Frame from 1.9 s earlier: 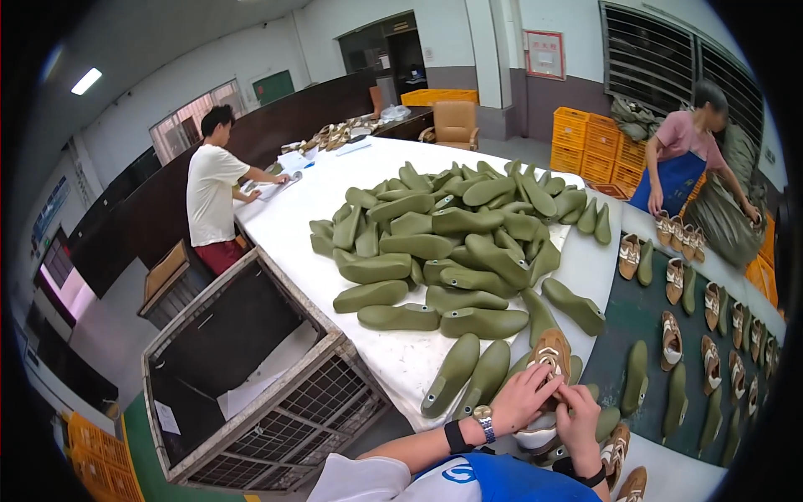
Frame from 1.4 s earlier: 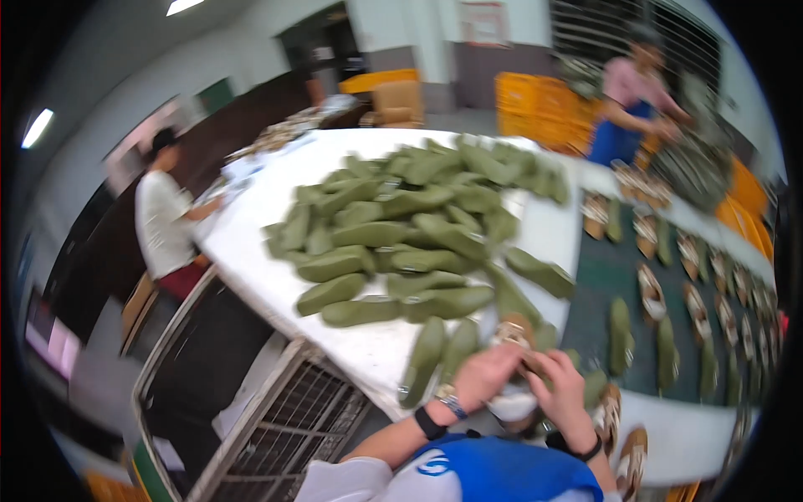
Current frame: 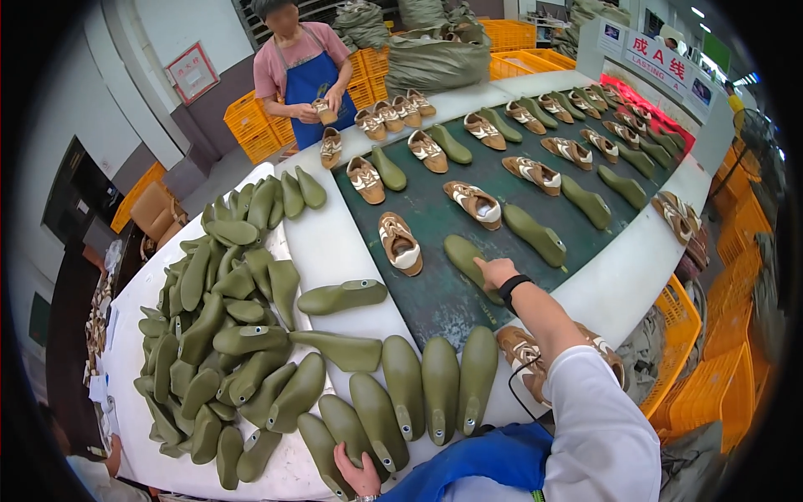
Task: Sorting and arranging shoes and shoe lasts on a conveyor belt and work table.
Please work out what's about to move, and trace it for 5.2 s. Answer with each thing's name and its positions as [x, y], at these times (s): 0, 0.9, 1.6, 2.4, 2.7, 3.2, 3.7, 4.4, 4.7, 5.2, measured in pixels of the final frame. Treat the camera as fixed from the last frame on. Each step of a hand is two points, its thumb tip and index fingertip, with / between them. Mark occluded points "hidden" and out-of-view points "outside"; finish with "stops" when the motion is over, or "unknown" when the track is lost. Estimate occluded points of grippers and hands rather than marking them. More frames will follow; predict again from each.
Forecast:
green shoe last: [472, 264] [487, 271] stops
brown sneaker with white stripes: [602, 354] [602, 354] [584, 351] [567, 330] [572, 323] stops
brown sneaker with white stripes: [522, 359] [522, 359] [522, 359] [529, 342] [534, 331] [541, 334] stops
brown sneaker with white stripes: hidden hidden hidden hidden hidden [318, 127] [318, 127] [318, 127] [318, 127] [306, 289]
left hand: [366, 455]/[342, 445] [358, 450]/[337, 438] [387, 439]/[376, 420] [415, 434]/[415, 419] [419, 437]/[417, 423] [416, 443]/[403, 423] [448, 439]/[430, 405] [384, 433]/[366, 429] [353, 373]/[322, 349] [321, 313]/[303, 299]
right hand: [488, 281]/[478, 262] [496, 276]/[486, 255] [592, 394]/[597, 381] [538, 386]/[551, 362] [542, 376]/[556, 350] [454, 418]/[448, 396] [447, 406]/[445, 385] [450, 400]/[451, 386] [452, 399]/[453, 384] [451, 406]/[453, 391]

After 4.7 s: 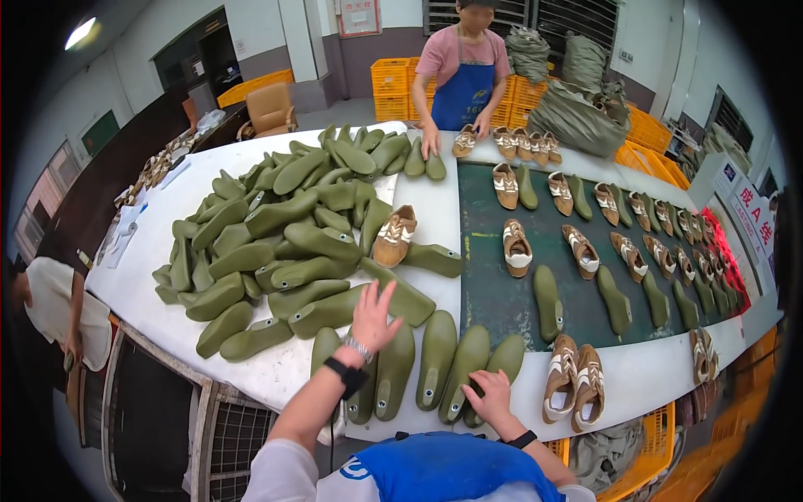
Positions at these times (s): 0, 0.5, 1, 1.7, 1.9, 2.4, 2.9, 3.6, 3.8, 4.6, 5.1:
brown sneaker with white stripes: [394, 236] [396, 233] [406, 382] [467, 395] [486, 396] [473, 391] [481, 364] [498, 371] [484, 368] [440, 373] [367, 405]
green shoe last: [499, 370] [499, 370] [499, 370] [499, 370] [499, 370] [499, 370] [499, 370] [499, 370] [499, 370] [503, 376] [492, 300]
left hand: [399, 320]/[390, 283] [393, 261]/[385, 241] [344, 364]/[356, 361] [383, 346]/[390, 327] [395, 346]/[398, 327] [442, 348]/[451, 343] [462, 366]/[470, 353] [468, 382]/[484, 354] [462, 377]/[477, 352] [427, 370]/[425, 348] [348, 409]/[340, 389]
right hand: [465, 389]/[473, 377] [459, 395]/[468, 384] [467, 383]/[468, 345] [482, 407]/[480, 376] [505, 411]/[507, 382] [483, 420]/[491, 400] [496, 410]/[514, 379] [493, 398]/[504, 376] [482, 414]/[491, 390] [475, 419]/[484, 399] [500, 322]/[497, 319]

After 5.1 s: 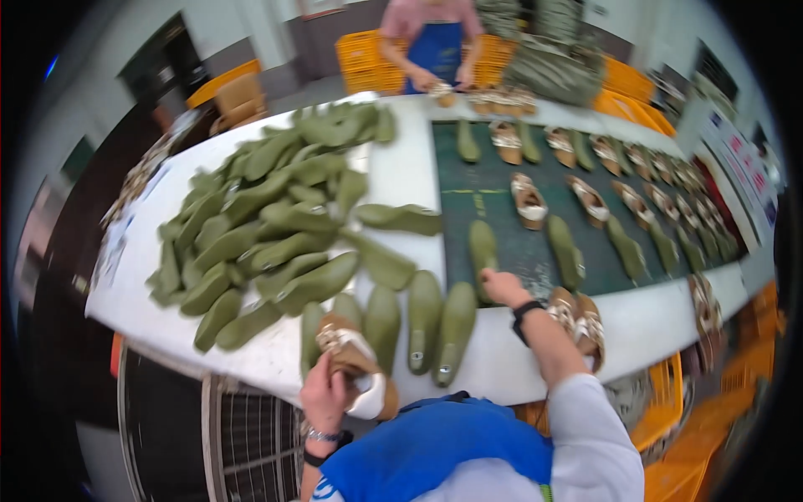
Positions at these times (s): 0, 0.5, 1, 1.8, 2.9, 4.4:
brown sneaker with white stripes: [355, 364] [395, 347] [470, 253] [465, 198] [479, 195] [479, 195]
green shoe last: [483, 257] [513, 253] stops
brown sneaker with white stripes: [442, 94] [442, 94] [442, 94] [442, 94] [522, 322] [517, 344]
left hand: [340, 371]/[331, 352] [381, 349]/[376, 328] [393, 329]/[381, 302] [373, 270]/[366, 238] [409, 344]/[410, 321] [362, 371]/[349, 342]
right hand: [490, 278]/[487, 276] [475, 310]/[468, 295] [472, 293]/[474, 276] [466, 219]/[468, 209] [503, 365]/[521, 336] [443, 373]/[445, 349]

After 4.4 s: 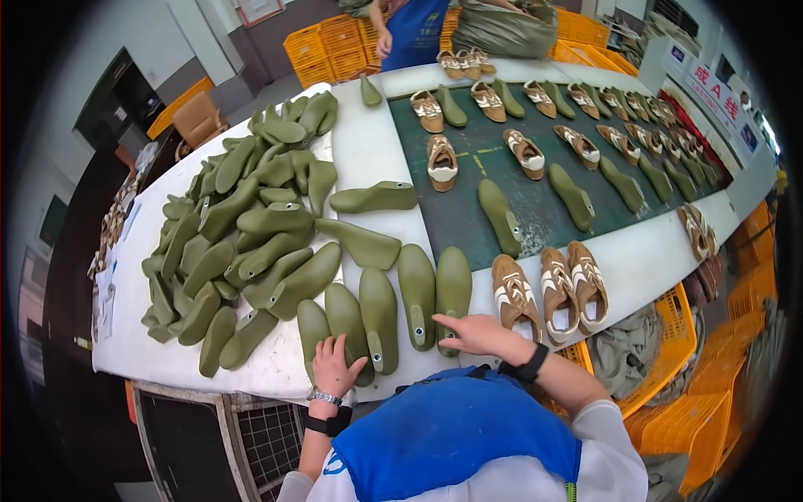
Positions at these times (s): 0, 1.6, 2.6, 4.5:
green shoe last: [276, 277] [276, 277] [265, 253] [325, 259]
left hand: [364, 361]/[344, 335] [343, 188]/[347, 184] [309, 234]/[308, 229] [238, 252]/[241, 254]

